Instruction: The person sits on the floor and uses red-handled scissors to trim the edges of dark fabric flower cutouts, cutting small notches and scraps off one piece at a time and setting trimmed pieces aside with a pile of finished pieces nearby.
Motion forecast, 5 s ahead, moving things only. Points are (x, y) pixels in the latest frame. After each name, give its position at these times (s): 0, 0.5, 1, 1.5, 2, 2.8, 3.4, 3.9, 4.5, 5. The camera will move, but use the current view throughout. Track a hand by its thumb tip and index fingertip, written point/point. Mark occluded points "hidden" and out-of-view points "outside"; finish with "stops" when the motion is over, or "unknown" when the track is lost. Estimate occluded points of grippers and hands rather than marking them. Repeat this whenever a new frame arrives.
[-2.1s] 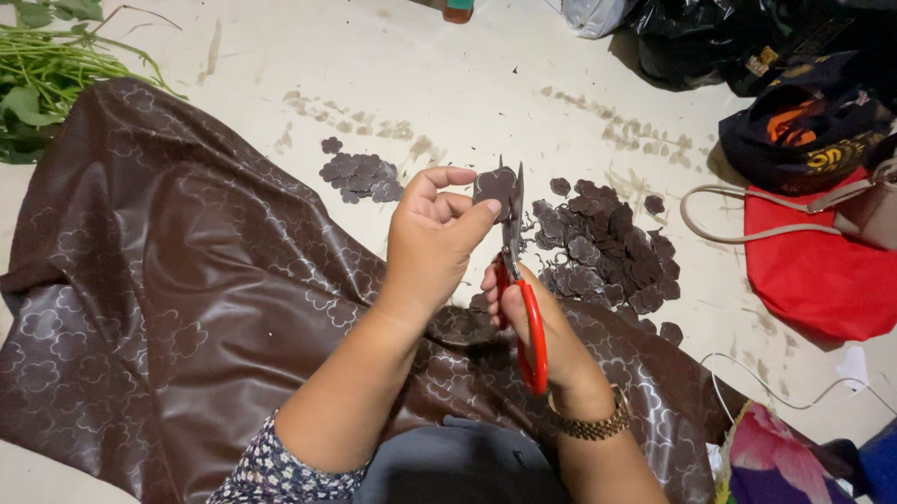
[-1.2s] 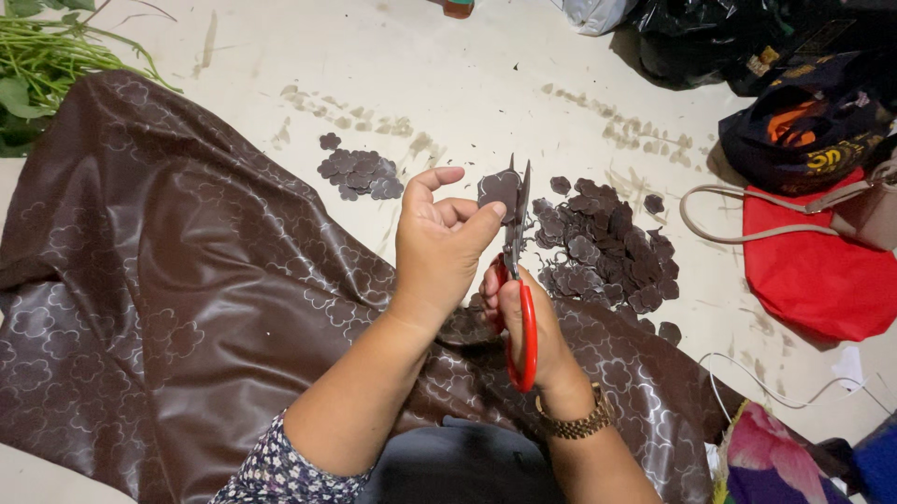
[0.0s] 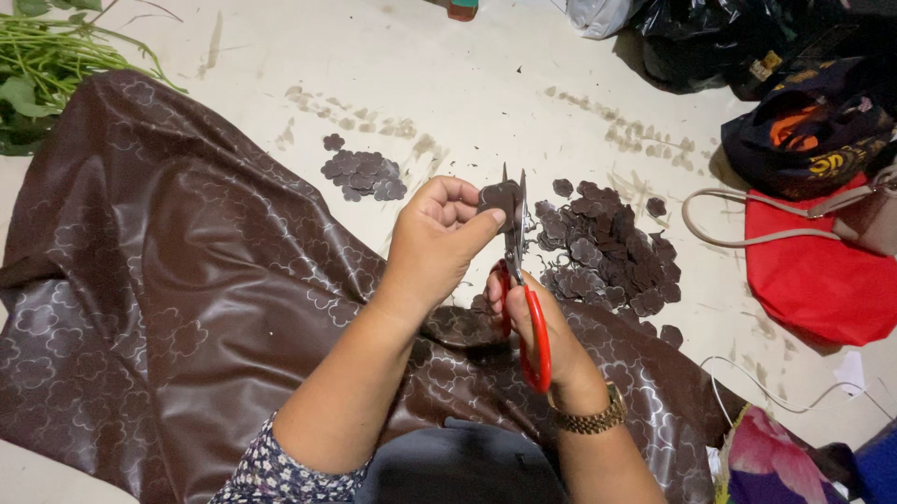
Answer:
dark brown fabric flower cutout: (499, 204) (497, 211) (502, 218) (506, 227) (504, 228) (507, 225) (494, 218) (487, 220) (488, 219) (480, 218)
left hand: (497, 212)/(483, 197) (497, 217)/(494, 213) (501, 220)/(505, 218) (506, 225)/(505, 234) (503, 225)/(502, 239) (506, 221)/(501, 235) (495, 217)/(497, 221) (493, 217)/(494, 232) (495, 213)/(496, 229) (486, 213)/(489, 225)

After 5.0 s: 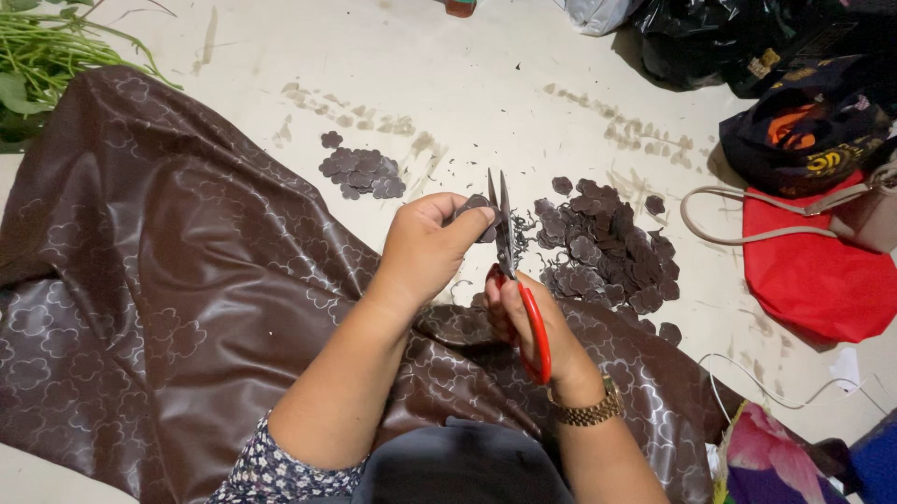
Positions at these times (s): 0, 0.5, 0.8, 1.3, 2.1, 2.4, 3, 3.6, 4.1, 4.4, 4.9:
left hand: (486, 212)/(489, 223) (485, 220)/(492, 209) (482, 216)/(482, 209) (484, 219)/(476, 201) (484, 217)/(471, 197) (480, 217)/(467, 194) (477, 216)/(461, 191) (478, 222)/(461, 201) (482, 223)/(467, 206) (484, 221)/(473, 208) (486, 225)/(473, 214)
right hand: (507, 283)/(497, 307) (510, 279)/(498, 300) (494, 291)/(484, 299) (491, 293)/(480, 302) (501, 281)/(489, 302) (501, 284)/(491, 306) (497, 288)/(489, 306) stops

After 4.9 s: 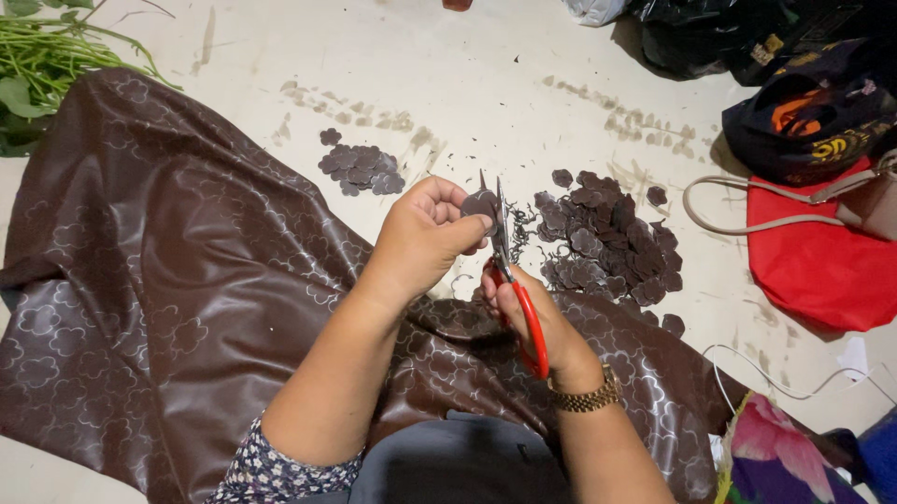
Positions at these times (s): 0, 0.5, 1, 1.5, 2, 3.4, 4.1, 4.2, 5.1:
dark brown fabric flower cutout: (481, 210) (485, 218) (486, 214) (483, 214) (496, 223) (488, 217) (483, 217) (482, 215) (475, 220)
left hand: (486, 219)/(472, 208) (488, 225)/(483, 218) (491, 223)/(487, 216) (489, 222)/(486, 215) (501, 227)/(494, 234) (493, 222)/(491, 222) (483, 210)/(488, 217) (482, 209)/(487, 216) (480, 218)/(481, 229)

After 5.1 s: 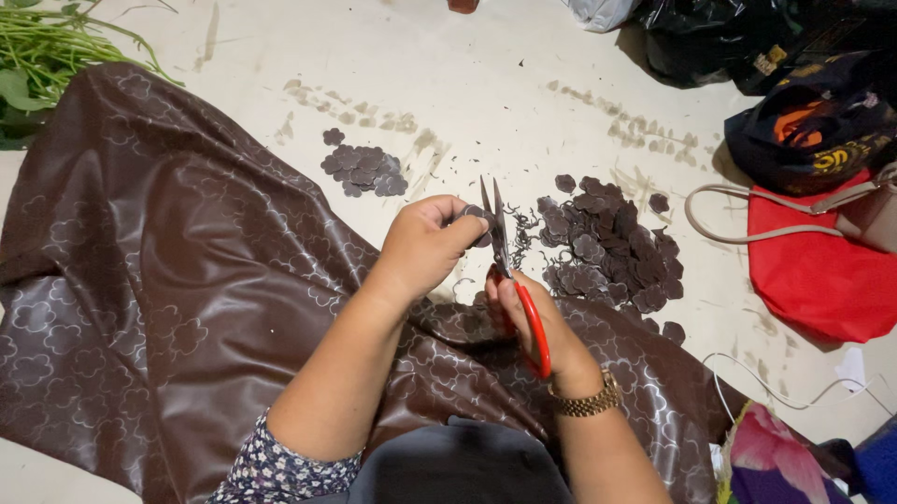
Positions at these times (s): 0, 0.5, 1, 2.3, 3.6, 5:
dark brown fabric flower cutout: (478, 224) (469, 219) (467, 217) (477, 204) (473, 211) (466, 221)
left hand: (483, 222)/(483, 233) (479, 217)/(481, 226) (475, 214)/(477, 223) (485, 210)/(485, 221) (479, 223)/(485, 226) (467, 233)/(461, 246)

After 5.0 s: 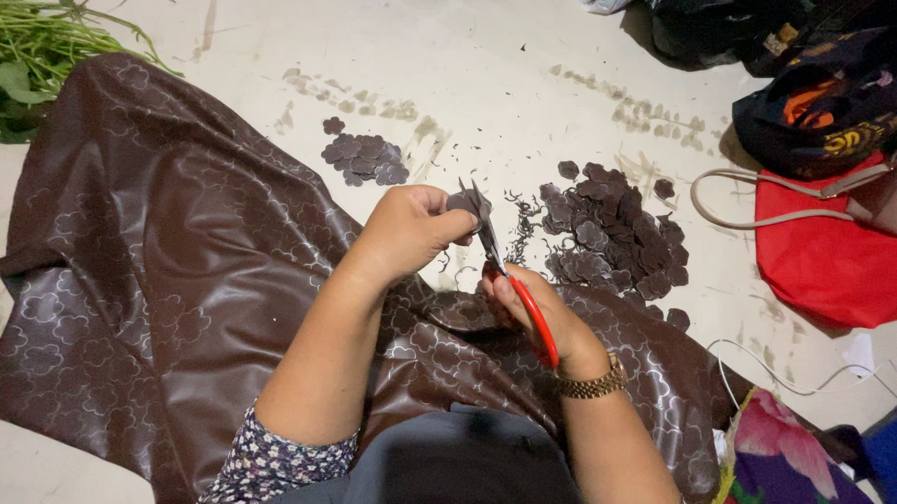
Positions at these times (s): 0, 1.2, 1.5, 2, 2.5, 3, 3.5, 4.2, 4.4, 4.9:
red-handled scissors: (499, 269) (501, 266) (505, 267) (508, 268) (511, 264) (517, 257) (524, 249) (507, 262) stops
dark brown fabric flower cutout: (468, 209) (475, 205) (481, 210) (479, 210) (491, 220) (499, 215) (486, 207) (477, 217) stops
left hand: (469, 220)/(464, 234) (479, 209)/(478, 211) (484, 219)/(483, 219) (486, 213)/(488, 219) (496, 218)/(497, 224) (503, 215)/(500, 223) (491, 211)/(492, 206) (482, 207)/(483, 215) stops
right hand: (494, 278)/(494, 303) (495, 281)/(491, 296) (504, 285)/(487, 294) (507, 285)/(491, 299) (508, 278)/(490, 290) (512, 263)/(496, 284) (507, 256)/(504, 278) (500, 278)/(488, 291) (500, 277)/(491, 294) (505, 276)/(499, 299)

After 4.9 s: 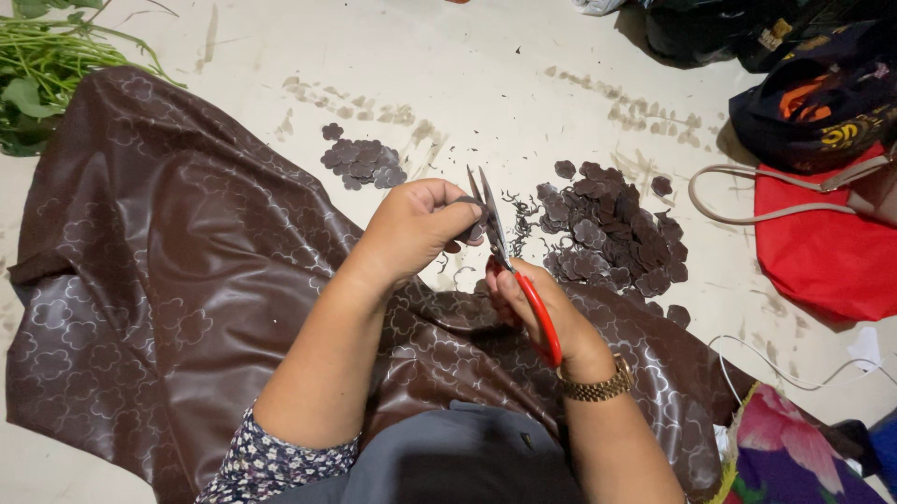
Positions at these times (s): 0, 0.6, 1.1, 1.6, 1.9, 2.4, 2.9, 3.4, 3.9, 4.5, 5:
dark brown fabric flower cutout: (469, 217) (466, 209) (461, 210) (480, 192) (477, 198) (476, 195) (482, 195) (481, 193) (479, 202) (477, 202) (486, 212)
left hand: (477, 208)/(477, 217) (477, 213)/(471, 193) (472, 216)/(463, 192) (489, 205)/(495, 208) (486, 211)/(493, 211) (484, 208)/(489, 212) (484, 207)/(484, 221) (484, 203)/(484, 215) (483, 213)/(488, 218) (485, 211)/(485, 209) (490, 218)/(492, 219)

